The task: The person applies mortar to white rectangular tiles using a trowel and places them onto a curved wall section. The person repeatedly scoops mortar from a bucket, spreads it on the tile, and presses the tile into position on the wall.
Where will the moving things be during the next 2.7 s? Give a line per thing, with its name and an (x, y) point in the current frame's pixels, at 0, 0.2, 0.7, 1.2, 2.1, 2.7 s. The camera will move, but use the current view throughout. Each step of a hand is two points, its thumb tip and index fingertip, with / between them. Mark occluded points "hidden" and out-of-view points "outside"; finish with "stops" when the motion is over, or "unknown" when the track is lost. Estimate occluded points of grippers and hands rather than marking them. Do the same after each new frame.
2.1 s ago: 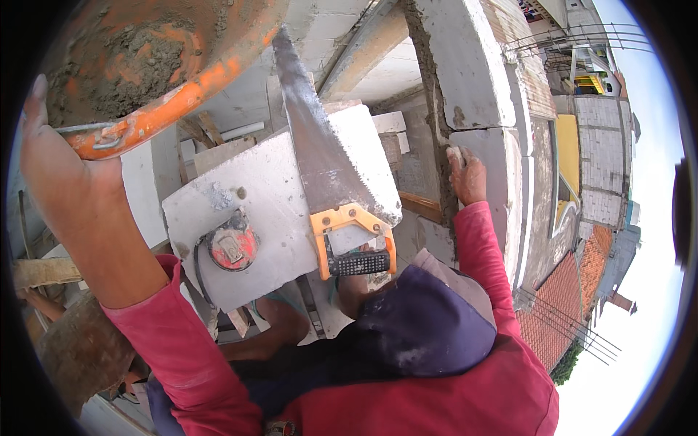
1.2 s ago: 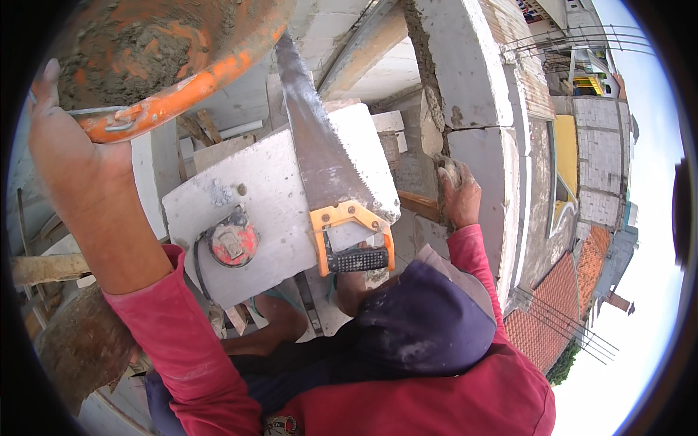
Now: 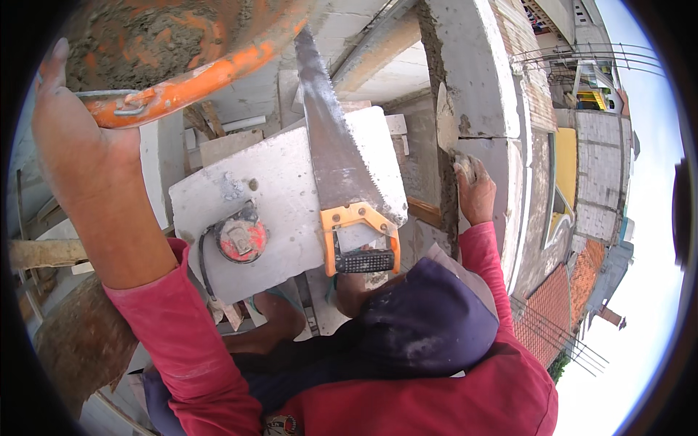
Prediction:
orange mortar bucket: (169, 41) (178, 38) (180, 36) (193, 22) (182, 28) (187, 26)
pointed mortar trowel: (448, 133) (440, 153) (428, 105) (453, 157) (447, 159) (436, 155)
right hand: (457, 166)/(466, 161) (454, 181)/(457, 178) (424, 125)/(434, 123) (450, 189)/(462, 183) (448, 186)/(457, 182) (459, 189)/(456, 188)

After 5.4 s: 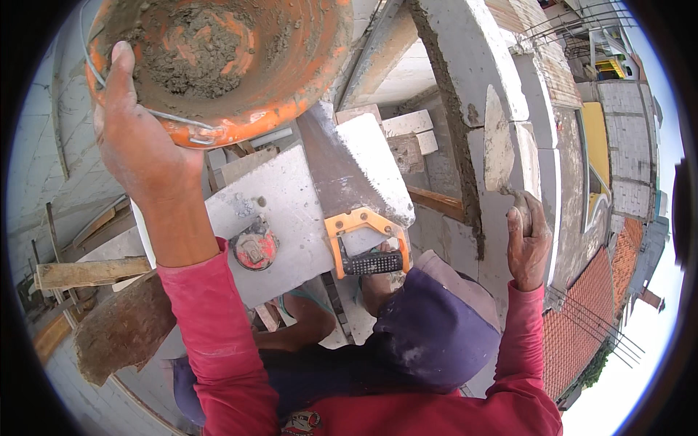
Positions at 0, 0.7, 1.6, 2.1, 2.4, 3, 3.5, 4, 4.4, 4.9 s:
orange mortar bucket: (218, 54) (140, 109) (332, 402) (372, 389) (363, 382) (359, 377) (381, 394) (407, 402) (359, 393) (378, 377)
pointed mortar trowel: (501, 155) (521, 207) (465, 250) (459, 239) (470, 229) (479, 248) (448, 343) (420, 384) (466, 268) (459, 264)
right hand: (509, 211)/(517, 197) (500, 239)/(483, 182) (486, 284)/(488, 280) (467, 262)/(478, 252) (473, 255)/(486, 246) (488, 279)/(489, 281) (480, 386)/(481, 364) (449, 422)/(460, 399) (482, 312)/(485, 301) (466, 297)/(471, 294)

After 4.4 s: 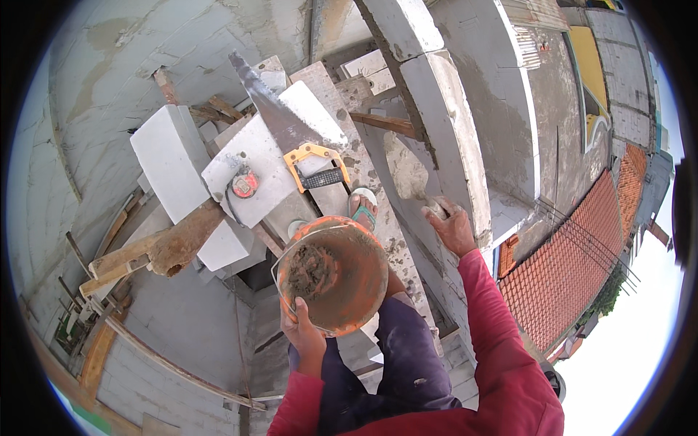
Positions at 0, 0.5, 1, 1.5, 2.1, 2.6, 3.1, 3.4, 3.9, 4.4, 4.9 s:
orange mortar bucket: (333, 276) (347, 273) (384, 264) (344, 236) (339, 249) (326, 291) (340, 290) (335, 288) (339, 288) (341, 284) (315, 287)
pointed mortar trowel: (409, 177) (417, 177) (438, 275) (432, 256) (407, 245) (406, 183) (422, 157) (437, 160) (405, 161) (425, 131) (424, 182)
left hand: (299, 299)/(294, 285) (315, 291)/(310, 278) (384, 294)/(371, 274) (409, 272)/(391, 244) (320, 295)/(308, 274) (291, 312)/(284, 297) (302, 307)/(294, 293) (298, 306)/(292, 293) (303, 307)/(296, 293) (303, 307)/(300, 294) (288, 312)/(286, 296)
right hand: (427, 211)/(432, 203) (425, 204)/(433, 201) (452, 328)/(457, 296) (452, 309)/(449, 278) (433, 284)/(439, 260) (433, 199)/(435, 200) (430, 179)/(442, 173) (441, 189)/(452, 179) (430, 181)/(434, 177) (433, 151)/(442, 144) (445, 242)/(454, 213)

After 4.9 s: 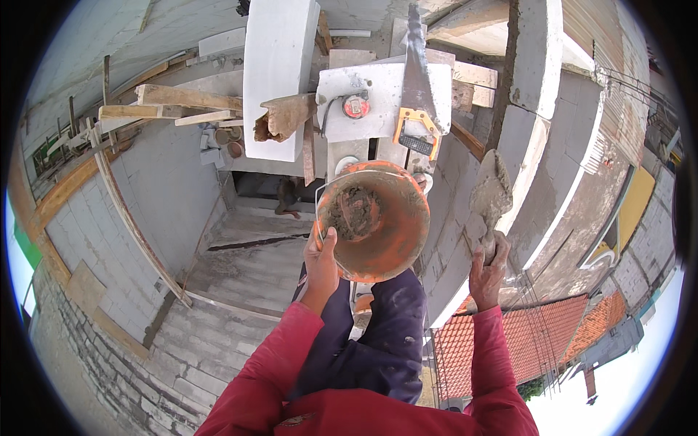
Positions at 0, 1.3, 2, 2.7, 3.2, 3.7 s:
orange mortar bucket: (372, 221) (263, 257) (114, 232) (139, 177) hidden hidden
pointed mortar trowel: (490, 198) (405, 246) (426, 229) (415, 209) (370, 145) (364, 157)
left hand: (333, 228)/(333, 214) (281, 273)/(288, 266) (251, 279)/(269, 265) (323, 301)/(321, 285) (343, 297)/(333, 282) (357, 294)/(350, 279)
right hand: (478, 246)/(494, 231) (450, 309)/(458, 266) (448, 280)/(459, 264) (411, 238)/(422, 202) (395, 170)/(392, 154) (386, 177)/(385, 167)

